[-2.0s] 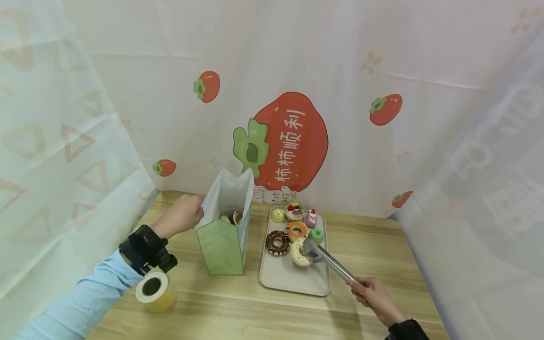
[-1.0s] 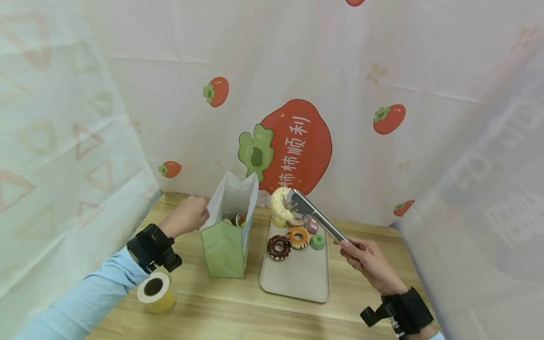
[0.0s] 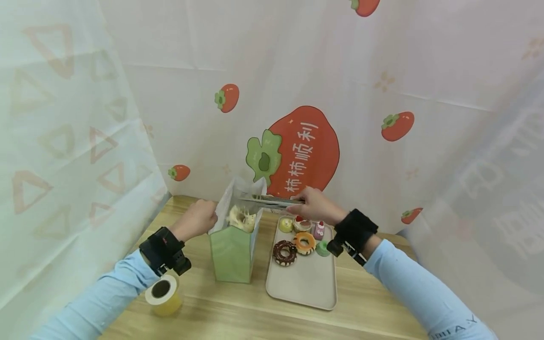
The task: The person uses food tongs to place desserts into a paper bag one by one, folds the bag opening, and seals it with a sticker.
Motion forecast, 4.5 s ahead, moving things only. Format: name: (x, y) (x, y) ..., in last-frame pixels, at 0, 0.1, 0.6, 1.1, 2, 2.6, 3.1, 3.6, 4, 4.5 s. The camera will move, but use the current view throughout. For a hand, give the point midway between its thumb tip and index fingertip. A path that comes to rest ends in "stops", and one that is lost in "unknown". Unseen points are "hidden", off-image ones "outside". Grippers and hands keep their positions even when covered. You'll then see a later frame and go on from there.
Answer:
metal food tongs: (272, 202) (268, 203) (260, 203) (283, 188) (322, 264) (316, 270) (309, 267) (308, 269) (320, 269) (330, 228)
chocolate donut: (285, 252) (285, 252) (285, 252) (285, 252) (285, 252) (285, 252) (286, 250) (286, 249) (293, 245) (295, 205)
right hand: (288, 215) (282, 215) (271, 211) (297, 202) (337, 287) (327, 292) (313, 290) (311, 294) (326, 296) (342, 261)

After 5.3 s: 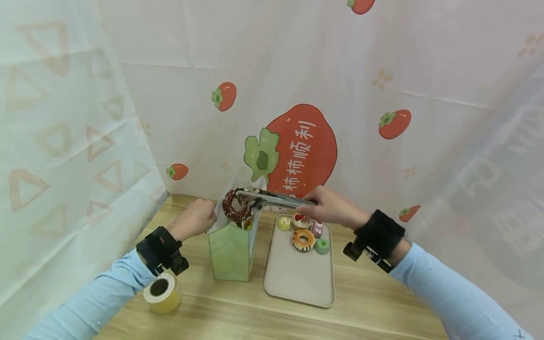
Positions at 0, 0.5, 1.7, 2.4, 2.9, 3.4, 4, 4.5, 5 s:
metal food tongs: (277, 199) (251, 213) (253, 206) (329, 235) (351, 256) (346, 250) (344, 250) (344, 229) (292, 200)
small green cake: (322, 246) (322, 246) (322, 246) (322, 246) (322, 246) (322, 246) (324, 247) (317, 217) (256, 193)
right hand: (293, 213) (271, 209) (269, 207) (345, 254) (362, 271) (358, 264) (359, 263) (367, 250) (309, 216)

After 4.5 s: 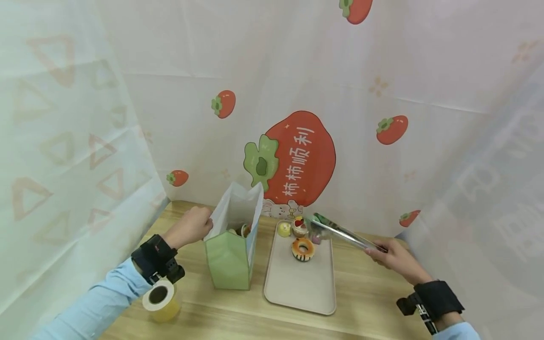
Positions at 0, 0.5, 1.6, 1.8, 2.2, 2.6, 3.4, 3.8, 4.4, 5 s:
metal food tongs: (343, 234) (291, 206) (236, 208) (234, 208) (236, 209) (268, 193) (335, 255) (329, 257) (329, 264) (333, 238)
small green cake: (316, 222) (255, 198) (231, 214) (229, 217) (232, 221) (235, 224) stops
orange striped donut: (303, 249) (303, 249) (303, 249) (303, 249) (303, 249) (303, 249) (303, 249) (303, 249) (302, 249) (296, 216)
right hand: (366, 256) (308, 222) (245, 200) (241, 202) (248, 207) (281, 202) (347, 274) (337, 276) (335, 283) (341, 258)

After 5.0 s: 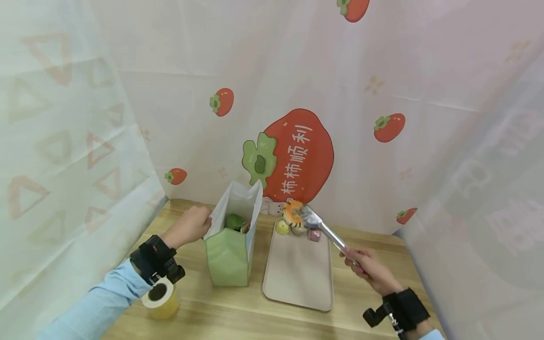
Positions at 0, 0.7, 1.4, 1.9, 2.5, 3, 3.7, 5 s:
metal food tongs: (331, 235) (276, 199) (243, 210) (242, 218) (242, 212) (265, 190) (331, 224) (335, 238)
orange striped donut: (294, 213) (236, 201) (215, 226) hidden hidden hidden hidden hidden
right hand: (339, 255) (295, 216) (262, 207) (256, 215) (255, 209) (283, 200) (347, 242) (347, 252)

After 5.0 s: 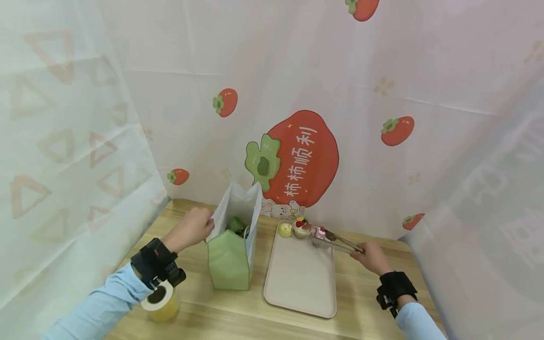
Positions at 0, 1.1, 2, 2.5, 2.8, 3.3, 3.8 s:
metal food tongs: (338, 243) (288, 206) (245, 213) (243, 215) (242, 216) (266, 197) (318, 222)
pink cake slice: (320, 234) (254, 192) (239, 215) (242, 214) (247, 225) stops
right hand: (351, 258) (304, 225) (255, 208) (249, 208) (251, 210) (282, 208) (334, 238)

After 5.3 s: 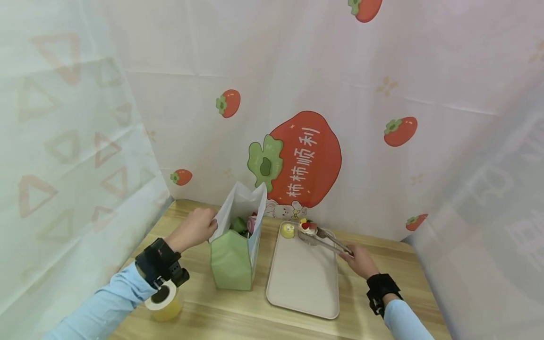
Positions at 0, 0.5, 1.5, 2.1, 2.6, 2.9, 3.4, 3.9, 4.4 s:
metal food tongs: (330, 242) (334, 240) (284, 205) (262, 212) (256, 211) (251, 213) (243, 220) (252, 204) (303, 201)
fruit-topped cream tart: (307, 230) (307, 221) (247, 192) (234, 211) (235, 214) (235, 216) (236, 222) (231, 228) (231, 228)
right hand: (339, 257) (349, 259) (300, 216) (279, 220) (268, 213) (263, 210) (250, 218) (266, 214) (316, 215)

